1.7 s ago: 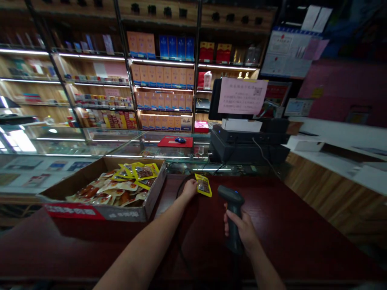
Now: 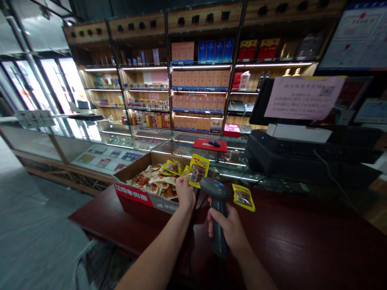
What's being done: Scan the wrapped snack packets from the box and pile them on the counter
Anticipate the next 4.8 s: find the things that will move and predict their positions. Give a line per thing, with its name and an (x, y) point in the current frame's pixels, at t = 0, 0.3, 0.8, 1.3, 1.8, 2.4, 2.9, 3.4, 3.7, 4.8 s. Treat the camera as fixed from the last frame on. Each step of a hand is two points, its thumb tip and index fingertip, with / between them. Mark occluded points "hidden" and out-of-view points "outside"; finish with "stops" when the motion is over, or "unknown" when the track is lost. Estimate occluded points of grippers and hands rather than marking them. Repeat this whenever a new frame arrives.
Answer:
handheld barcode scanner: (218, 211) (216, 211) (226, 214) (291, 237) (292, 236) (225, 211) (220, 209) (215, 201) (215, 200) (311, 238)
yellow snack packet: (198, 171) (198, 170) (204, 173) (251, 192) (259, 195) (253, 196) stops
yellow snack packet: hidden hidden hidden hidden hidden (180, 167) (186, 160) (196, 166) (196, 167) hidden
left hand: (185, 174)/(186, 179) (186, 176)/(186, 179) (192, 175)/(190, 179) (242, 189)/(242, 191) (241, 188)/(240, 183) (181, 161)/(174, 164) (184, 165)/(180, 166) (193, 174)/(188, 174) (195, 174)/(191, 172) unknown
right hand: (209, 206)/(210, 204) (207, 206)/(208, 205) (218, 208)/(218, 205) (283, 227)/(278, 225) (284, 225)/(277, 223) (218, 205)/(218, 204) (213, 204)/(213, 202) (208, 197)/(209, 196) (208, 196)/(209, 197) (303, 227)/(296, 224)

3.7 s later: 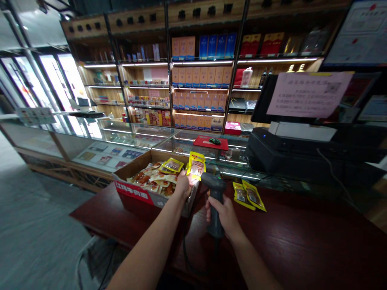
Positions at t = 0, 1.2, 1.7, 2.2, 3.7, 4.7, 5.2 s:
handheld barcode scanner: (215, 200) (312, 238) (279, 226) (229, 208) (238, 212) (304, 238) (238, 215)
yellow snack packet: (197, 165) hidden (260, 195) stops
yellow snack packet: (173, 165) (173, 165) (173, 165) (174, 163) hidden (286, 208) (286, 208)
right hand: (209, 196)/(210, 196) (304, 227)/(297, 224) (272, 217)/(267, 215) (221, 203)/(221, 201) (231, 206)/(230, 204) (295, 227)/(289, 225) (231, 208)/(230, 206)

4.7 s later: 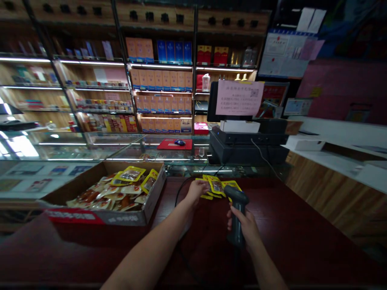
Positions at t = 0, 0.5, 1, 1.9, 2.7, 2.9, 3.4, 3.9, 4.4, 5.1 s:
handheld barcode scanner: (237, 212) (188, 209) (172, 208) (165, 212) (199, 210) (224, 212) (253, 218) (207, 211) (180, 214) (172, 213)
yellow snack packet: hidden hidden hidden (151, 177) (171, 177) (197, 181) (221, 188) stops
yellow snack packet: (131, 175) (131, 175) (131, 175) (131, 175) (131, 175) (131, 175) (131, 175) (131, 175) (128, 181) (151, 176)
left hand: (208, 184)/(206, 183) (137, 168)/(138, 166) (128, 177)/(122, 177) (146, 180)/(148, 176) (165, 177)/(167, 173) (191, 180)/(192, 176) (216, 182)/(213, 177) (166, 171)/(167, 167) (126, 182)/(118, 183) (151, 180)/(150, 175)
right hand: (230, 205)/(230, 205) (180, 204)/(184, 202) (164, 204)/(168, 203) (153, 212)/(160, 208) (191, 205)/(193, 204) (216, 206)/(217, 205) (244, 211)/(244, 211) (200, 206)/(201, 205) (172, 209)/(176, 208) (163, 210)/(169, 207)

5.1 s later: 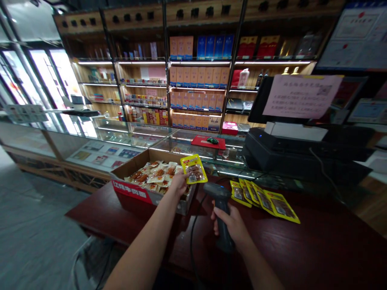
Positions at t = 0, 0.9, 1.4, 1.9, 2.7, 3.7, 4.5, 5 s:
handheld barcode scanner: (221, 212) (231, 215) (297, 235) (309, 242) (233, 217) (221, 211) (230, 215) (279, 232)
yellow snack packet: (194, 169) (197, 167) (254, 188) (282, 206) stops
yellow snack packet: (189, 173) (189, 173) (189, 173) (189, 173) (192, 170) (198, 168) (198, 171) (242, 187)
left hand: (193, 173)/(192, 168) (196, 169)/(194, 166) (254, 186)/(251, 186) (259, 190)/(256, 186) (190, 174)/(186, 175) (191, 173)/(190, 172) (193, 173)/(190, 172) (240, 189)/(237, 185)
right hand: (214, 206)/(214, 204) (224, 209)/(224, 207) (288, 225)/(282, 223) (301, 230)/(293, 227) (225, 210)/(224, 208) (214, 206)/(213, 204) (224, 210)/(223, 207) (272, 221)/(267, 219)

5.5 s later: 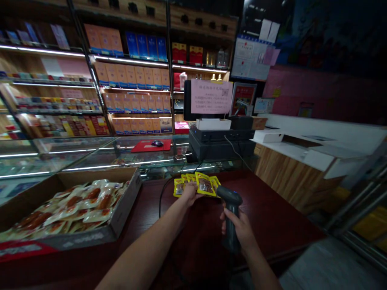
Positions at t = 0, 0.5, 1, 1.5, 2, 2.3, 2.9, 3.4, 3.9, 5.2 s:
handheld barcode scanner: (231, 214) (209, 215) (160, 222) (146, 219) (140, 213) (143, 214) (178, 208) (205, 208) (186, 200) (181, 229)
white and orange snack packet: hidden hidden (107, 192) (117, 187) (120, 188) (118, 188) (148, 172) (173, 186) (171, 189) (171, 189)
left hand: (201, 186)/(200, 184) (176, 184)/(177, 182) (108, 196)/(100, 195) (116, 197)/(109, 194) (115, 199)/(110, 196) (116, 199)/(111, 194) (147, 181)/(144, 177) (174, 184)/(172, 189) (162, 189)/(164, 191) (101, 196)/(95, 197)
right hand: (223, 207)/(224, 207) (201, 210)/(203, 208) (150, 218)/(156, 215) (133, 218)/(142, 213) (128, 212)/(137, 209) (130, 213)/(139, 209) (170, 205)/(174, 203) (198, 204)/(199, 202) (182, 198)/(180, 197) (175, 228)/(175, 221)

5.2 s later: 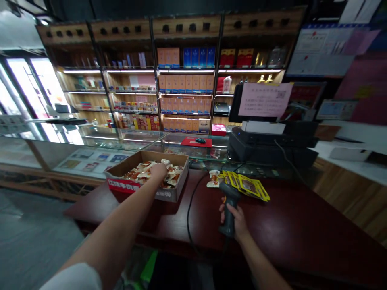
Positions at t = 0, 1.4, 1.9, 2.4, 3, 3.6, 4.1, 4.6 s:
handheld barcode scanner: (230, 206) (232, 211) (230, 211) (228, 211) (229, 213) (241, 202) (275, 199) (241, 193)
white and orange snack packet: hidden (182, 171) (182, 165) (202, 192) (202, 193) (215, 182) (239, 177) (235, 177)
left hand: (167, 169)/(163, 169) (185, 172)/(185, 176) (179, 158)/(183, 158) (203, 196)/(200, 191) (203, 197)/(201, 191) (216, 185)/(213, 182) (238, 179)/(232, 173) (205, 169)/(205, 166)
right hand: (226, 203)/(224, 200) (228, 208)/(225, 205) (228, 207)/(225, 204) (225, 211)/(222, 206) (225, 210)/(223, 207) (237, 198)/(235, 197) (269, 194)/(268, 197) (237, 188)/(237, 190)

